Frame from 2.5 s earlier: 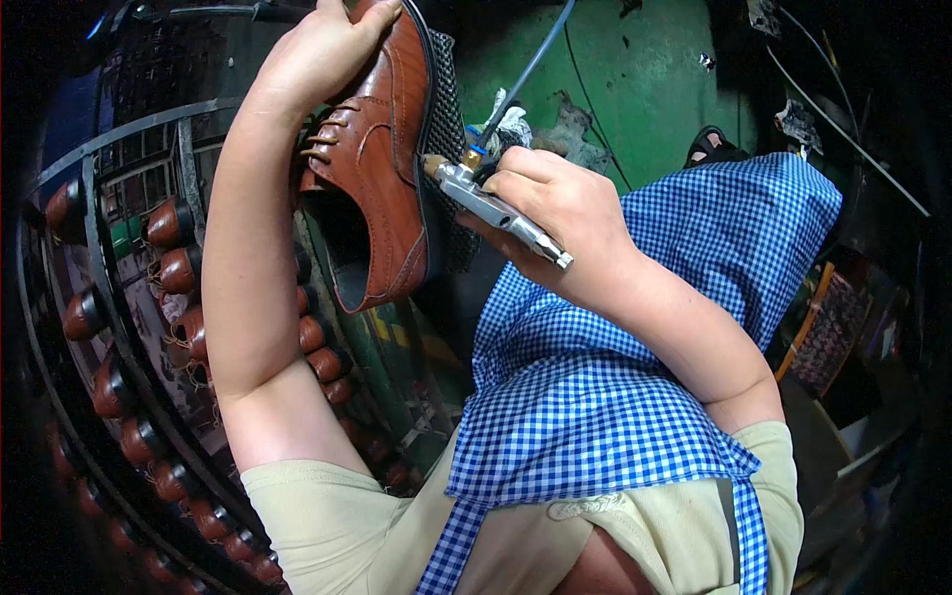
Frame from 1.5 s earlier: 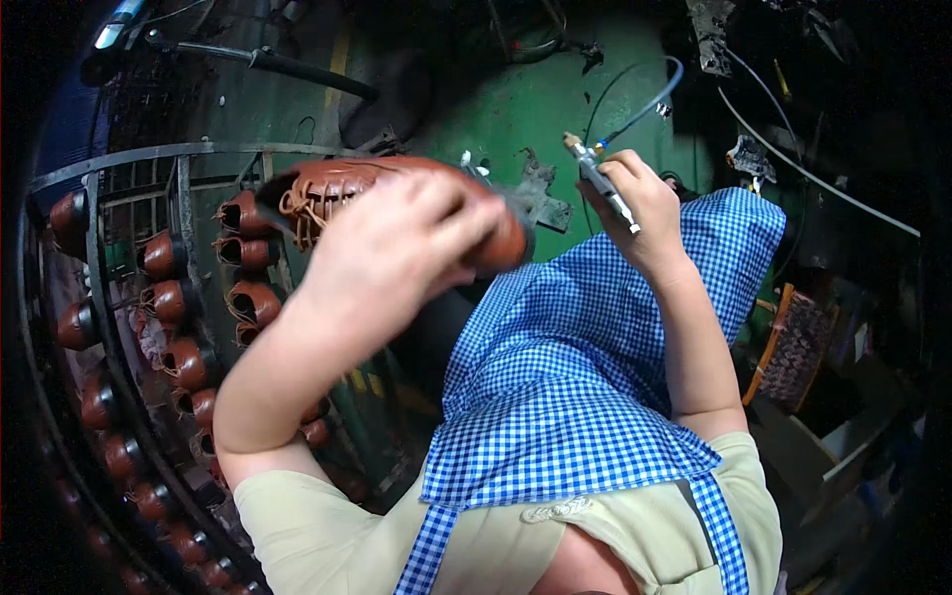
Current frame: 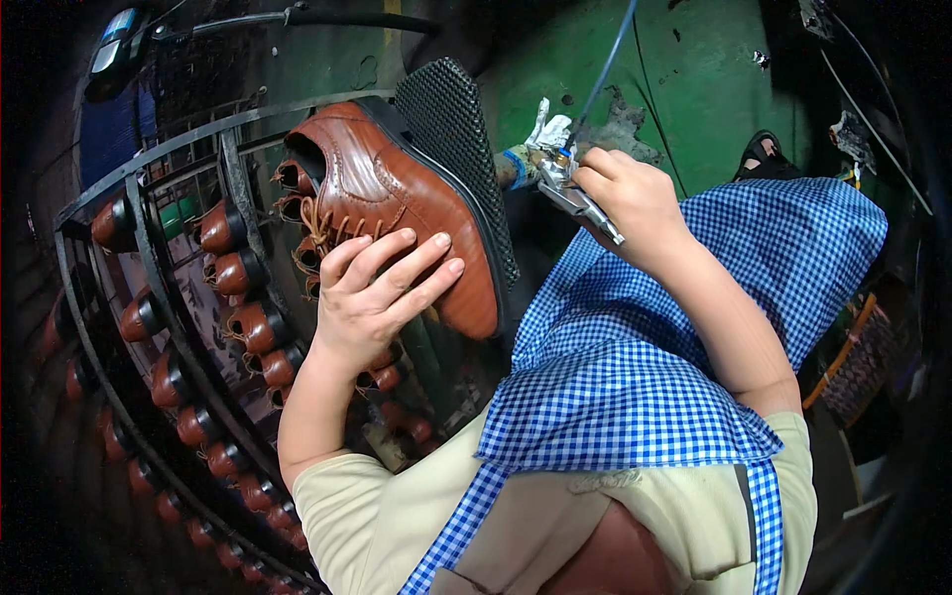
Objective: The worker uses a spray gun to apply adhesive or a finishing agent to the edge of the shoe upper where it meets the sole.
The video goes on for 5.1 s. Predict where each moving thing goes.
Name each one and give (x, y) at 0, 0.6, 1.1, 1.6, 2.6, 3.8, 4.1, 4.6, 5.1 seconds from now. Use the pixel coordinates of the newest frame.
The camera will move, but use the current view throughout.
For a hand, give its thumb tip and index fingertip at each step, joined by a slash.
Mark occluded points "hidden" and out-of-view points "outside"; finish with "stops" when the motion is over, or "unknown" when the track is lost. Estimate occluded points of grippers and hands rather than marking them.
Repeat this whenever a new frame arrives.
metal spray gun: (577, 201) (604, 193) (654, 161) (606, 179) (618, 187) (610, 194) (601, 202) (630, 154) (696, 151)
brown leather shoe: (402, 208) (415, 229) (423, 228) (496, 285) (530, 278) (511, 287) (492, 295) (406, 333) (427, 249)
black textured swivel shoe stand: (454, 134) (481, 149) stops
left hand: (421, 286)/(453, 265) (428, 333)/(390, 280) (382, 213)/(396, 198) (489, 323)/(497, 299) (505, 309)/(514, 292) (461, 319)/(458, 279) (452, 324)/(453, 295) (390, 341)/(395, 317) (391, 241)/(408, 215)
right hand: (582, 204)/(583, 186) (610, 198)/(608, 176) (618, 177)/(624, 161) (563, 212)/(547, 173) (584, 212)/(557, 178) (578, 225)/(547, 178) (578, 234)/(547, 190) (610, 179)/(599, 145) (667, 162)/(675, 152)

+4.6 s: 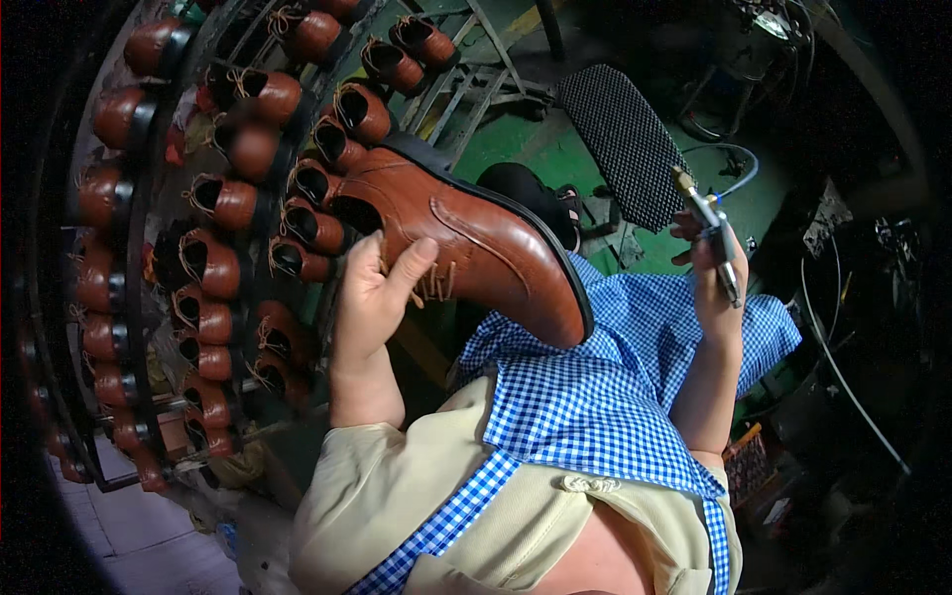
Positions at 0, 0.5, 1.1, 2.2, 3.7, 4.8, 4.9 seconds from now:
metal spray gun: (711, 234) (736, 261) (718, 321) (682, 307) (782, 230) (811, 237) (809, 234)
brown leather shoe: (461, 241) (616, 179) (667, 192) (674, 198) (291, 303) (263, 275) (263, 275)
left hand: (429, 239)/(441, 222) (553, 147)/(563, 146) (567, 144)/(575, 144) (573, 152)/(579, 149) (303, 314)/(311, 305) (297, 316)/(295, 320) (283, 310)/(280, 310)
right hand: (693, 239)/(687, 217) (714, 257)/(722, 253) (686, 327)/(706, 311) (655, 316)/(676, 299) (757, 226)/(764, 206) (785, 240)/(795, 221) (784, 240)/(794, 219)

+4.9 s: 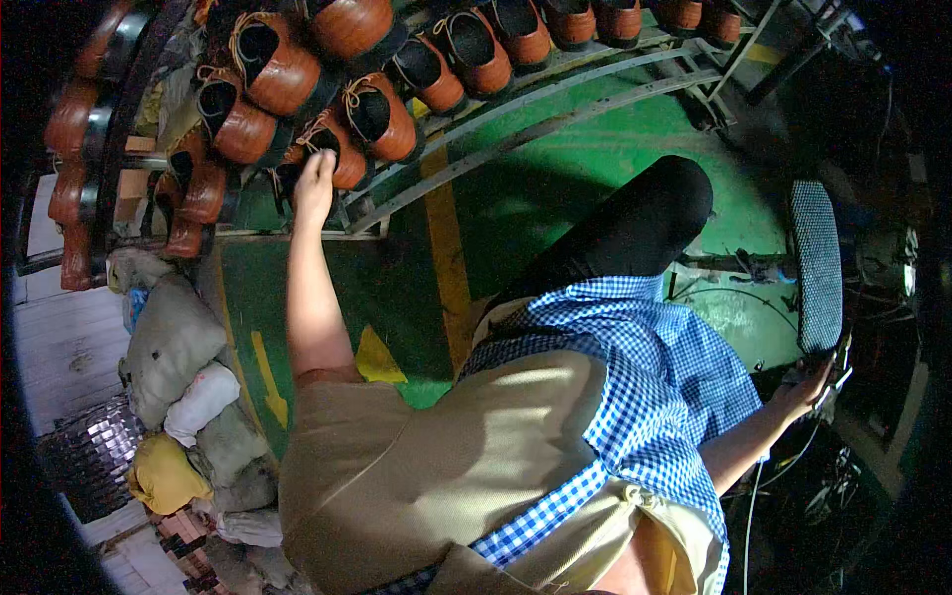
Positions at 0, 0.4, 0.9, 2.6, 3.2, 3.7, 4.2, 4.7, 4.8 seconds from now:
metal spray gun: (836, 372) (833, 377) (821, 361) (748, 302) (725, 294) (793, 388) (788, 371) stops
brown leather shoe: (428, 76) (428, 76) (445, 50) (896, 401) (892, 382) (898, 377) (895, 378) stops
left hand: (330, 153)/(324, 151) (442, 101)/(402, 93) (483, 75)/(467, 73) (734, 300)/(782, 325) (729, 282)/(774, 314) (726, 284)/(768, 327) stops
right hand: (818, 361)/(832, 352) (822, 363)/(823, 353) (816, 344)/(822, 337) (737, 305)/(748, 306) (713, 312)/(725, 307) (783, 378)/(792, 379) (779, 364)/(789, 361) (779, 364)/(789, 364) (780, 365)/(784, 368)

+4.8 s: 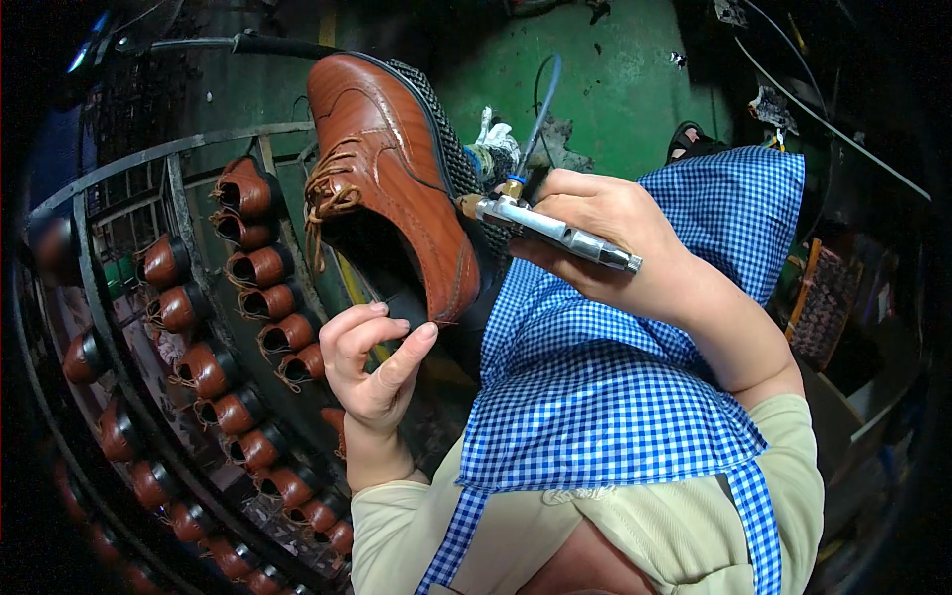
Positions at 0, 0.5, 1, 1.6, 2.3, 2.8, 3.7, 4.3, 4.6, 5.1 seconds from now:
metal spray gun: (547, 229) (564, 258) (585, 292) (593, 309) (621, 238) (623, 201) (616, 246) (613, 231) (592, 151) (531, 107)
brown leather shoe: (390, 187) (394, 189) (399, 189) (411, 188) (475, 155) (474, 137) (422, 171) (469, 151) (454, 119) (394, 176)
black textured swivel shoe stand: (449, 153) (453, 155) (458, 162) (465, 152) (513, 119) (513, 100) (478, 135) (520, 114) (510, 131) (456, 150)
left hand: (425, 336)/(437, 329) (426, 332)/(441, 324) (431, 321)/(448, 306) (455, 298)/(465, 258) (508, 178)/(478, 119) (501, 157)/(473, 93) (491, 249)/(498, 197) (497, 167)/(479, 110) (479, 83)/(433, 51) (418, 32)/(362, 27)
right hand: (522, 252)/(534, 237) (542, 282)/(546, 254) (565, 316)/(573, 285) (577, 319)/(591, 291) (588, 246)/(605, 223) (587, 215)/(605, 196) (585, 266)/(610, 248) (583, 248)/(603, 233) (555, 172)/(574, 162) (496, 119)/(512, 111)

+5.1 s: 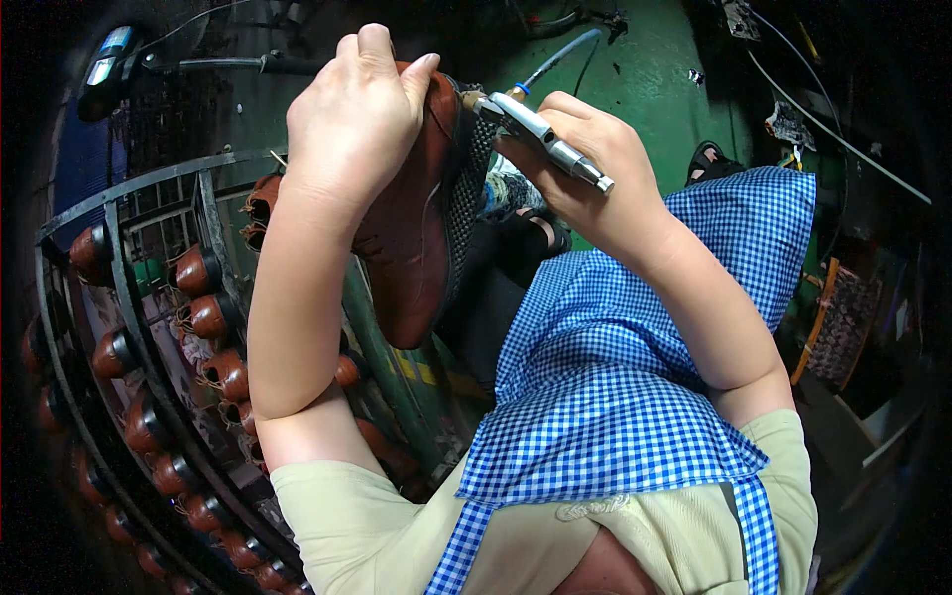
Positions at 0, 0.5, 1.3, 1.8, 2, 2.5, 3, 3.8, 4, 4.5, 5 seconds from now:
metal spray gun: (538, 137) (516, 171) (504, 250) (517, 258) (520, 258) (554, 270) (596, 315) (653, 294) (656, 271) (635, 187) (564, 123)
brown leather shoe: (412, 201) (403, 210) (398, 212) (394, 202) (396, 202) (405, 222) (408, 224) (439, 215) (443, 203) (484, 151) (436, 178)
black textured swivel shoe stand: (469, 178) (463, 189) (451, 166) (463, 166) (463, 168) (448, 174) (452, 180) (462, 164) (470, 159) (487, 149) (501, 141)
left hand: (431, 64)/(378, 59) (411, 61)/(358, 67) (379, 70)/(328, 85) (349, 283)/(333, 260) (386, 340)/(386, 316) (430, 342)/(449, 321) (454, 337)/(484, 296) (510, 273)/(500, 196) (515, 243)/(493, 169) (513, 156)/(469, 105) (467, 75)/(408, 71)
right hand: (505, 149)/(521, 141) (487, 187)/(513, 182) (493, 260)/(504, 246) (495, 272)/(510, 257) (500, 272)/(508, 254) (534, 290)/(545, 269) (583, 333)/(593, 307) (626, 311)/(642, 288) (622, 284)/(643, 265) (604, 196)/(620, 190) (526, 140)/(551, 140)

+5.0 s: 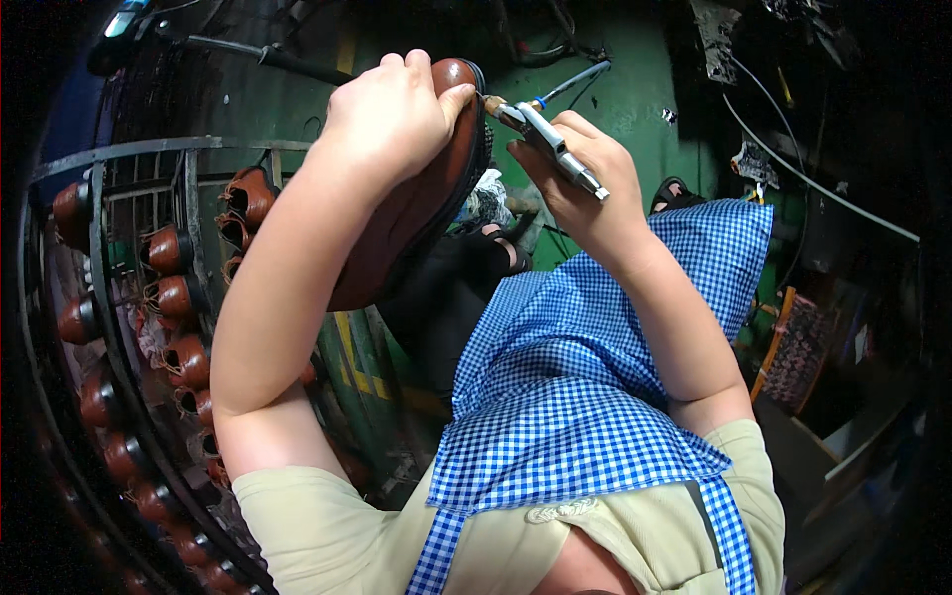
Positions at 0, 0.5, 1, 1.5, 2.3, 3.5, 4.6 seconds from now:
metal spray gun: (547, 143) (517, 153) (510, 186) (501, 222) (491, 287) (596, 189) (622, 188)
brown leather shoe: (416, 186) (403, 195) (400, 198) (394, 195) (386, 180) (384, 170) (395, 291)
black textured swivel shoe stand: (483, 156) (451, 219) (454, 212) (454, 187) (442, 169) (409, 229) (409, 229)
left hand: (464, 90)/(409, 79) (438, 74)/(381, 66) (420, 69)/(360, 69) (403, 69)/(345, 72) (380, 62)/(332, 71) (328, 205)/(358, 175) (386, 358)/(386, 336)
right hand: (511, 155)/(533, 158) (490, 168)/(504, 165) (481, 203)/(504, 200) (477, 239)/(496, 232) (476, 293)/(487, 279) (578, 201)/(578, 190) (605, 197)/(602, 183)

